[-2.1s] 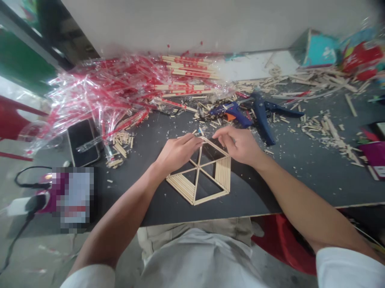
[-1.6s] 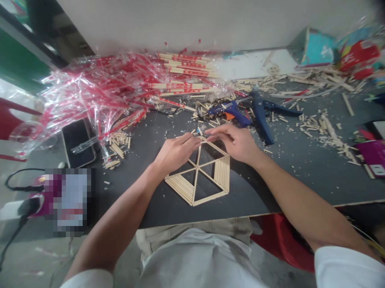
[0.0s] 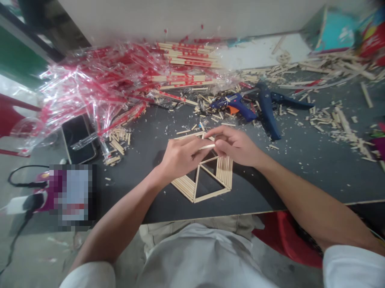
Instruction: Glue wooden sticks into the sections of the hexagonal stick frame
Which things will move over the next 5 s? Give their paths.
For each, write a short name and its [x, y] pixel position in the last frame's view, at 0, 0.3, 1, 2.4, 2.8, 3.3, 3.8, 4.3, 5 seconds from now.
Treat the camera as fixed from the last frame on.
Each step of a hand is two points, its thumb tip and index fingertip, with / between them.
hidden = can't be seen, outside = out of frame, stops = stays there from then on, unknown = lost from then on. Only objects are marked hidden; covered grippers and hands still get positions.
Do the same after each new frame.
short wooden stick: [206, 147] [206, 141] [206, 143] [205, 143] [205, 143] [204, 141] [170, 114] [209, 143] [199, 137]
left hand: [209, 145]/[210, 146] [210, 144]/[210, 139] [208, 144]/[209, 141] [208, 145]/[203, 157] [206, 146]/[203, 155] [204, 145]/[202, 153] [171, 118]/[172, 124] [202, 146]/[198, 146] [187, 134]/[195, 136]
right hand: [213, 143]/[206, 140] [213, 140]/[208, 139] [211, 142]/[205, 142] [210, 145]/[209, 149] [210, 145]/[209, 150] [210, 145]/[209, 149] [216, 136]/[219, 144] [207, 146]/[207, 142] [211, 139]/[210, 140]

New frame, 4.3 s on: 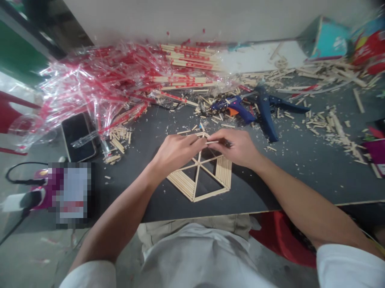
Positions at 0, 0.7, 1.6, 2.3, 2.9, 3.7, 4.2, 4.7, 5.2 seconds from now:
hexagonal wooden stick frame: [199, 163] [206, 164] [206, 169] stops
short wooden stick: [209, 143] [199, 137] [198, 141] [196, 142] [205, 141] [205, 141] [205, 141] [205, 140] [198, 141]
left hand: [203, 146]/[198, 146] [187, 134]/[196, 136] [179, 134]/[193, 134] [200, 143]/[198, 138] [198, 143]/[196, 146] [195, 143]/[195, 148] [196, 143]/[195, 147] [198, 143]/[195, 147] [192, 135]/[193, 137]
right hand: [207, 146]/[208, 143] [211, 139]/[211, 140] [207, 142]/[208, 144] [207, 143]/[209, 145] [213, 136]/[212, 139] [211, 139]/[211, 140] [211, 137]/[211, 139] [203, 141]/[205, 142] [204, 142]/[204, 144]

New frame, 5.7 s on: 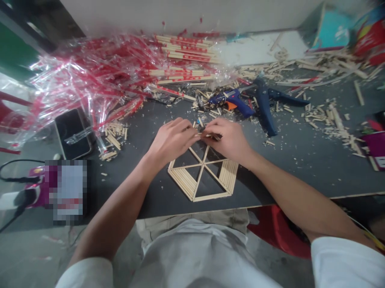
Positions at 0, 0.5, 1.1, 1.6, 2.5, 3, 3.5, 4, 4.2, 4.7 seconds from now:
blue hot glue gun: [235, 99] [235, 99] [237, 101] [246, 90] [238, 103] stops
short wooden stick: [199, 136] [202, 134] [187, 121] [177, 113] [182, 115] [181, 114] stops
left hand: [199, 138]/[195, 136] [193, 133]/[196, 133] [190, 120]/[193, 121] [181, 111]/[178, 112] [185, 114]/[181, 113] [184, 115]/[177, 113] [183, 114]/[176, 113] [184, 115]/[176, 113] [184, 114]/[176, 113] [183, 113]/[180, 111]
right hand: [203, 136]/[201, 139] [218, 119]/[221, 117] [238, 112]/[239, 104] [239, 106]/[248, 97] [216, 122]/[233, 113] [222, 117]/[229, 110] [221, 116]/[229, 106] [222, 117]/[229, 107] [221, 117]/[229, 106] [217, 121]/[230, 108]

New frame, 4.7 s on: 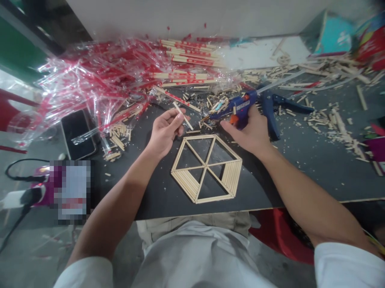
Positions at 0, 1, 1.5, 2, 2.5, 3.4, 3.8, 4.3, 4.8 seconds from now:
short wooden stick: [183, 115] [197, 122] [197, 122] [197, 122] [210, 136] [196, 138] stops
left hand: [187, 115]/[183, 113] [193, 126]/[196, 124] [192, 126]/[196, 124] [195, 126]/[197, 125] [215, 142]/[212, 140] [183, 120]/[183, 122] stops
right hand: [220, 123]/[233, 111] [229, 117]/[236, 109] [230, 117]/[237, 111] [229, 116]/[242, 106] [207, 144]/[209, 138] [207, 138]/[202, 140] stops

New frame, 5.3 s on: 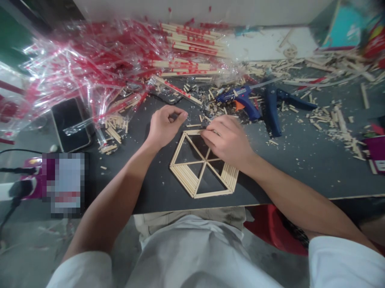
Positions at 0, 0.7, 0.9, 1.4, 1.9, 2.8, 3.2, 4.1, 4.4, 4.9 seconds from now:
short wooden stick: [195, 133] [195, 133] [208, 129] stops
short wooden stick: [194, 126] [194, 126] [194, 125] [202, 130] [203, 131] [210, 131] [206, 133] stops
left hand: [184, 115]/[184, 117] [184, 115]/[185, 117] [188, 116]/[189, 119] [203, 135]/[206, 137] [202, 134]/[205, 134] [203, 135]/[205, 133] [206, 137]/[205, 130] [197, 130]/[193, 136] stops
right hand: [203, 134]/[202, 138] [202, 134]/[200, 137] [203, 132]/[202, 133] [219, 124]/[215, 125] [219, 124]/[212, 126] [217, 126]/[212, 128] [217, 127]/[212, 128] [211, 128]/[210, 130] stops

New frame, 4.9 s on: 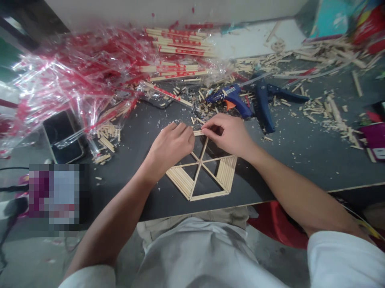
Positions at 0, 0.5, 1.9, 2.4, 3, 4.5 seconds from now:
hexagonal wooden stick frame: [200, 162] [200, 162] [200, 162] [200, 162] [200, 162] [191, 160]
left hand: [187, 134]/[187, 141] [186, 133]/[187, 138] [196, 137]/[192, 130] [196, 137]/[192, 131] [195, 136]/[192, 129] [175, 135]/[181, 127]
right hand: [203, 131]/[203, 133] [204, 131]/[203, 133] [210, 127]/[212, 131] [208, 134]/[209, 128] [215, 122]/[216, 126] [204, 134]/[198, 132]

